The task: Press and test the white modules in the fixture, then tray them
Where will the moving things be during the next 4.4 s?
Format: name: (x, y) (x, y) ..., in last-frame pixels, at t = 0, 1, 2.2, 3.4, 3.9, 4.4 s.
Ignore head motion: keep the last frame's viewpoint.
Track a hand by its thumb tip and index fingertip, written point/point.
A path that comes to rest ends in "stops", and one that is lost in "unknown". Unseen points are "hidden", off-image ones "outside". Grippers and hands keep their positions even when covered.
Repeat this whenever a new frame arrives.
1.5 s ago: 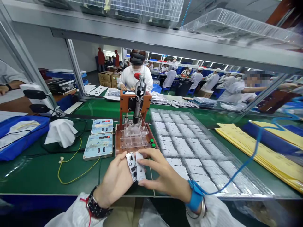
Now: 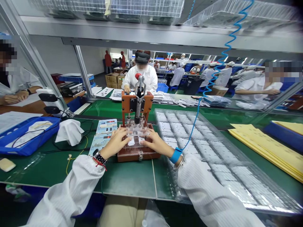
red-handled press lever: (138, 76) (138, 76) hidden (142, 57) (143, 111) (140, 112)
left hand: (132, 138)/(134, 134) (135, 145)/(138, 134) (133, 142)/(136, 134) (128, 136)/(132, 132) (113, 142)/(113, 129) (113, 146)/(115, 128)

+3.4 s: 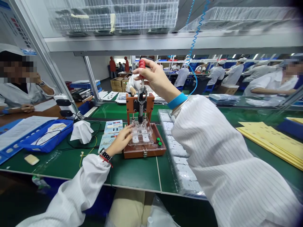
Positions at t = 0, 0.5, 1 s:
red-handled press lever: (142, 64) (145, 110) (142, 111)
left hand: (133, 134)/(136, 131) (119, 141)/(119, 129) (120, 144)/(121, 128)
right hand: (135, 68)/(137, 60) (146, 110)/(137, 110) (149, 119)/(138, 110)

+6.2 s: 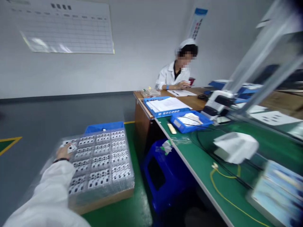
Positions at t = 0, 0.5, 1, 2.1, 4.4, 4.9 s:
white module: (72, 148) (180, 131) outside (279, 174) hidden hidden
left hand: (68, 139)/(69, 143) (178, 129)/(184, 120) outside (290, 168)/(294, 163) unknown

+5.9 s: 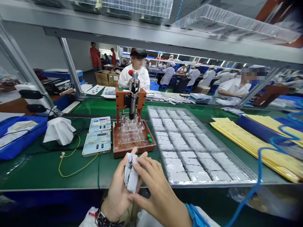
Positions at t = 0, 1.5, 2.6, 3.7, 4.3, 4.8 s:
white module: (133, 173) (133, 165) (133, 175) (136, 134) stops
white module: hidden (130, 175) hidden (124, 182) (124, 185) (121, 182)
left hand: (129, 156)/(134, 149) (129, 160)/(127, 147) (137, 163)/(139, 168) (127, 164)/(132, 158) (127, 166)/(133, 159) (121, 164)/(125, 157)
right hand: (130, 196)/(131, 164) (133, 171)/(133, 161) (140, 192)/(138, 158) (136, 139)/(132, 131) (137, 135)/(132, 131) (126, 197)/(118, 165)

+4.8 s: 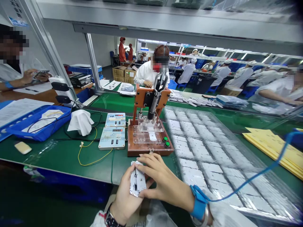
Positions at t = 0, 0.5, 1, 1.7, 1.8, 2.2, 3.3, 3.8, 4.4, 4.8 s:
red-handled press lever: (157, 67) (157, 67) (157, 67) (157, 67) (157, 67) (157, 67) (157, 67) (178, 73) (163, 104) (163, 104)
white module: (141, 179) (143, 135) stops
white module: (134, 183) (135, 179) (136, 180) (129, 195) (129, 195) (128, 197) (107, 139) hidden hidden hidden
left hand: (135, 164)/(139, 158) (136, 165)/(140, 160) (132, 163)/(136, 163) (129, 174)/(130, 176) (129, 174)/(131, 176) (128, 174)/(127, 182) (113, 139)/(112, 141) unknown
right hand: (140, 202)/(133, 166) (141, 139)/(137, 127) (140, 138)/(135, 130) (138, 138)/(136, 129) (139, 137)/(137, 129) (139, 137)/(138, 128) (174, 60)/(168, 67) (166, 77)/(165, 71) (192, 133)/(193, 119) (233, 152)/(241, 143)

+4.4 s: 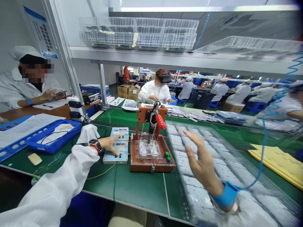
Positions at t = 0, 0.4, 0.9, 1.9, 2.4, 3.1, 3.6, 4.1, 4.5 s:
white module: hidden hidden hidden (152, 181) (151, 185) (138, 184) (141, 180) (149, 186) (149, 184)
white module: hidden hidden hidden (159, 182) (160, 182) (159, 179) (157, 183) (158, 189) (160, 189)
left hand: (118, 155)/(121, 138) (117, 156)/(120, 138) (123, 149)/(124, 140) (145, 173)/(154, 175) (151, 185)/(146, 174) (139, 191)/(134, 195) (140, 191)/(143, 186) (150, 196)/(151, 190) (149, 194)/(152, 182)
right hand: (187, 147)/(186, 133) (232, 168)/(238, 158) (238, 174)/(244, 166) (165, 188)/(162, 187) (169, 189)/(166, 190) (160, 183)/(160, 185) (155, 192)/(158, 190) (156, 195)/(152, 184) (156, 193)/(153, 181)

